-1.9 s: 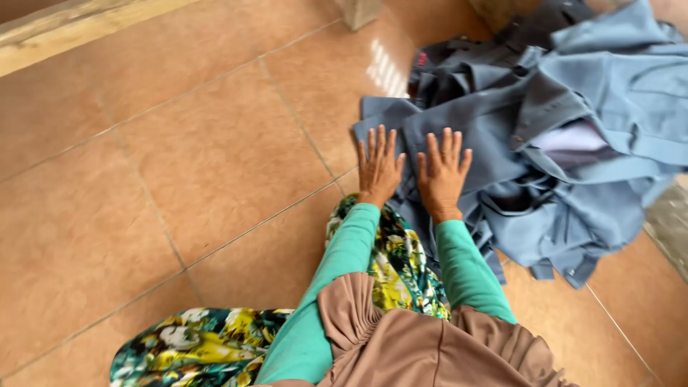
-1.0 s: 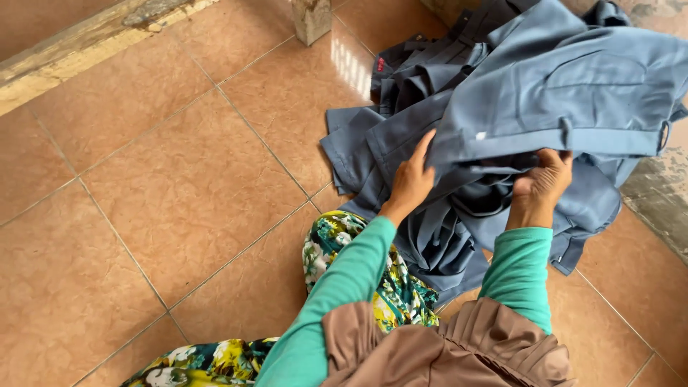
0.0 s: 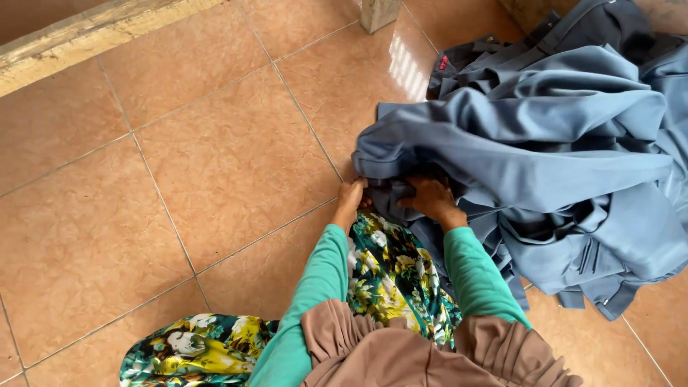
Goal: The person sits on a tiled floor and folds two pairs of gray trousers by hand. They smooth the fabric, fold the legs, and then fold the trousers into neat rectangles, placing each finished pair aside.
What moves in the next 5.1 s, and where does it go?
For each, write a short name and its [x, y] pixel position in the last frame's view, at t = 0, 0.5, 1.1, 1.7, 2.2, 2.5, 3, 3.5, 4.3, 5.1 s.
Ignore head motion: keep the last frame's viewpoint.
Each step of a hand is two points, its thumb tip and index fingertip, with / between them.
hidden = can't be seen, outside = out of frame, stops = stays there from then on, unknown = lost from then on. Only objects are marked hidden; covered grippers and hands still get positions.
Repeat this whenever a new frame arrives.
blue-gray trousers: [521, 145] [496, 148] [465, 155] [365, 182] [311, 206] [297, 223] [308, 211] [300, 211] [290, 212] [252, 214]
left hand: [367, 184]/[361, 182] [331, 196]/[326, 185] [328, 178]/[317, 185] [222, 258]/[228, 262] [224, 265]/[239, 266] [179, 274]/[193, 271] [234, 259]/[250, 268] [229, 258]/[250, 250] [218, 253]/[236, 257] [203, 264]/[226, 272]
right hand: [392, 203]/[403, 177] [393, 129]/[398, 125] [327, 160]/[334, 131] [242, 264]/[235, 256] [232, 237]/[226, 233] [218, 227]/[224, 224] [258, 239]/[254, 235] [252, 259]/[241, 259] [241, 266]/[226, 256] [287, 232]/[277, 225]

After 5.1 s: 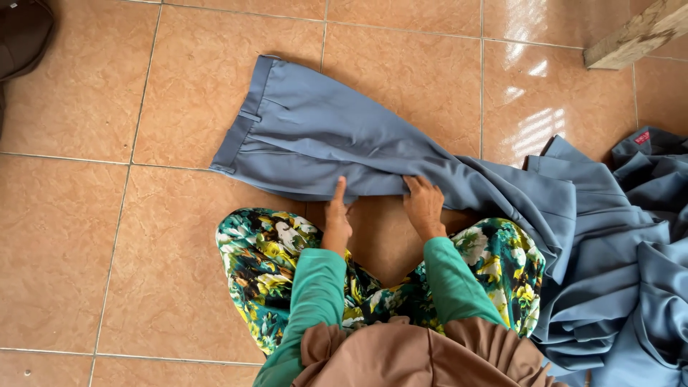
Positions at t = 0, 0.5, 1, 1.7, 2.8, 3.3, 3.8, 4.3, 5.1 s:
blue-gray trousers: [403, 156] [382, 156] [352, 151] [355, 152] [352, 159] [345, 159] [344, 159] [344, 157] [333, 147]
left hand: [348, 171]/[341, 190] [298, 154]/[295, 167] [248, 169]/[252, 177] [331, 156]/[324, 167] [301, 164]/[297, 190] [328, 189]/[307, 193] [303, 166]/[314, 170] [333, 174]/[329, 187] [319, 174]/[318, 202]
right hand: [410, 190]/[405, 178] [416, 179]/[414, 167] [422, 169]/[425, 167] [422, 182]/[435, 162] [399, 202]/[390, 192] [385, 177]/[384, 184] [386, 219]/[382, 209] [386, 213]/[392, 217] [401, 194]/[399, 200]

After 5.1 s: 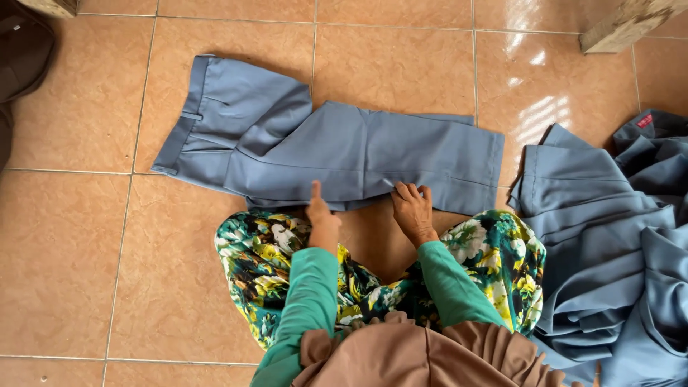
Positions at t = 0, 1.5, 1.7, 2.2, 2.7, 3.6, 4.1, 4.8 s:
blue-gray trousers: [328, 151] [328, 153] [330, 150] [324, 135] [313, 160] [324, 164] [337, 165] [352, 165]
left hand: [315, 178]/[317, 205] [398, 198]/[411, 221] [367, 178]/[415, 195] [279, 118]/[296, 108] [323, 190]/[320, 204] [342, 189]/[340, 201] [402, 153]/[399, 162] [393, 134]/[386, 122]
right hand: [398, 194]/[396, 199] [476, 151]/[482, 155] [482, 129]/[493, 120] [473, 103]/[484, 86] [458, 154]/[466, 147] [479, 155]/[490, 153] [515, 170]/[529, 162] [516, 176]/[529, 170]

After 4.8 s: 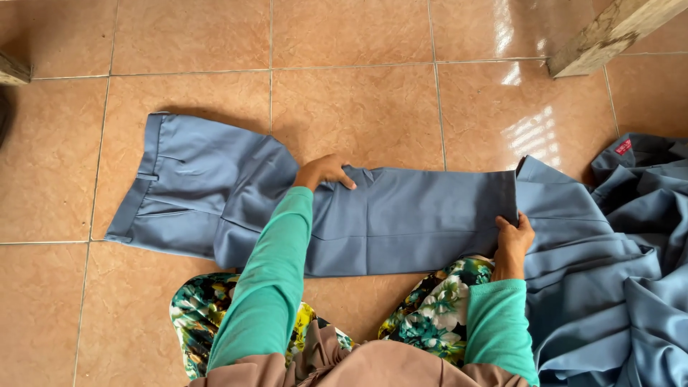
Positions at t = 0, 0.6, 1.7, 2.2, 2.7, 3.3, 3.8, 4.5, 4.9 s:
blue-gray trousers: [320, 217] [320, 211] [310, 212] [330, 225] [299, 211] [282, 205] [293, 207] stops
left hand: [356, 189]/[351, 172] [335, 162]/[328, 143] [361, 267]/[354, 264] [399, 261]/[400, 241] [360, 215]/[367, 214] [293, 234]/[280, 223] [305, 240]/[298, 223] [360, 225]/[361, 207] [336, 199]/[321, 182]
right hand: [497, 216]/[510, 208] [498, 218]/[511, 212] [499, 217]/[511, 215] [558, 226]/[552, 202] [381, 194]/[391, 175] [421, 228]/[431, 215] [439, 213]/[449, 203] [363, 216]/[364, 199] [415, 200]/[431, 184]

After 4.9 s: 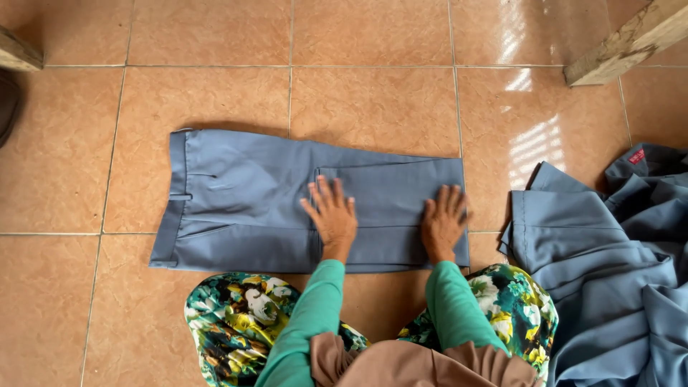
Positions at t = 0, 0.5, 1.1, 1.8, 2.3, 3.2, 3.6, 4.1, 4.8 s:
blue-gray trousers: [310, 204] [310, 204] [310, 204] [313, 209] [389, 214] [352, 204] [364, 205] [375, 211] [375, 211]
left hand: [351, 198]/[337, 180] [349, 179]/[336, 161] [357, 210]/[344, 190] [342, 250]/[330, 229] [441, 256]/[434, 228] [286, 236]/[278, 226] [298, 241]/[291, 227] [367, 238]/[364, 217] [362, 199]/[352, 178]
right hand: [429, 202]/[445, 186] [428, 181]/[445, 163] [411, 212]/[421, 192] [452, 217]/[458, 207] [477, 207]/[498, 171] [408, 233]/[404, 218] [417, 242]/[416, 223] [370, 231]/[375, 212] [399, 195]/[404, 177]

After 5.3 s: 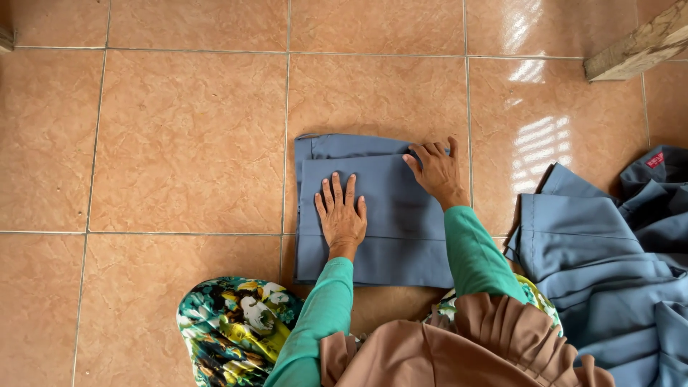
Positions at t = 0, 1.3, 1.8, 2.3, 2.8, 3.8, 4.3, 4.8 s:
blue-gray trousers: [375, 211] [375, 211] [375, 211] [379, 221] [315, 251] [363, 206] [369, 216] [364, 221]
left hand: [362, 199]/[351, 175] [358, 198]/[350, 177] [319, 228]/[304, 210] [331, 242]/[305, 232] [308, 270]/[272, 259] [330, 246]/[364, 243] [295, 269]/[285, 265] [380, 251]/[368, 222]
right hand: [402, 157]/[411, 146] [420, 201]/[433, 182] [432, 222]/[441, 201] [388, 309]/[393, 250] [374, 281]/[376, 269] [422, 237]/[420, 227] [425, 243]/[429, 234] [384, 232]/[397, 209]

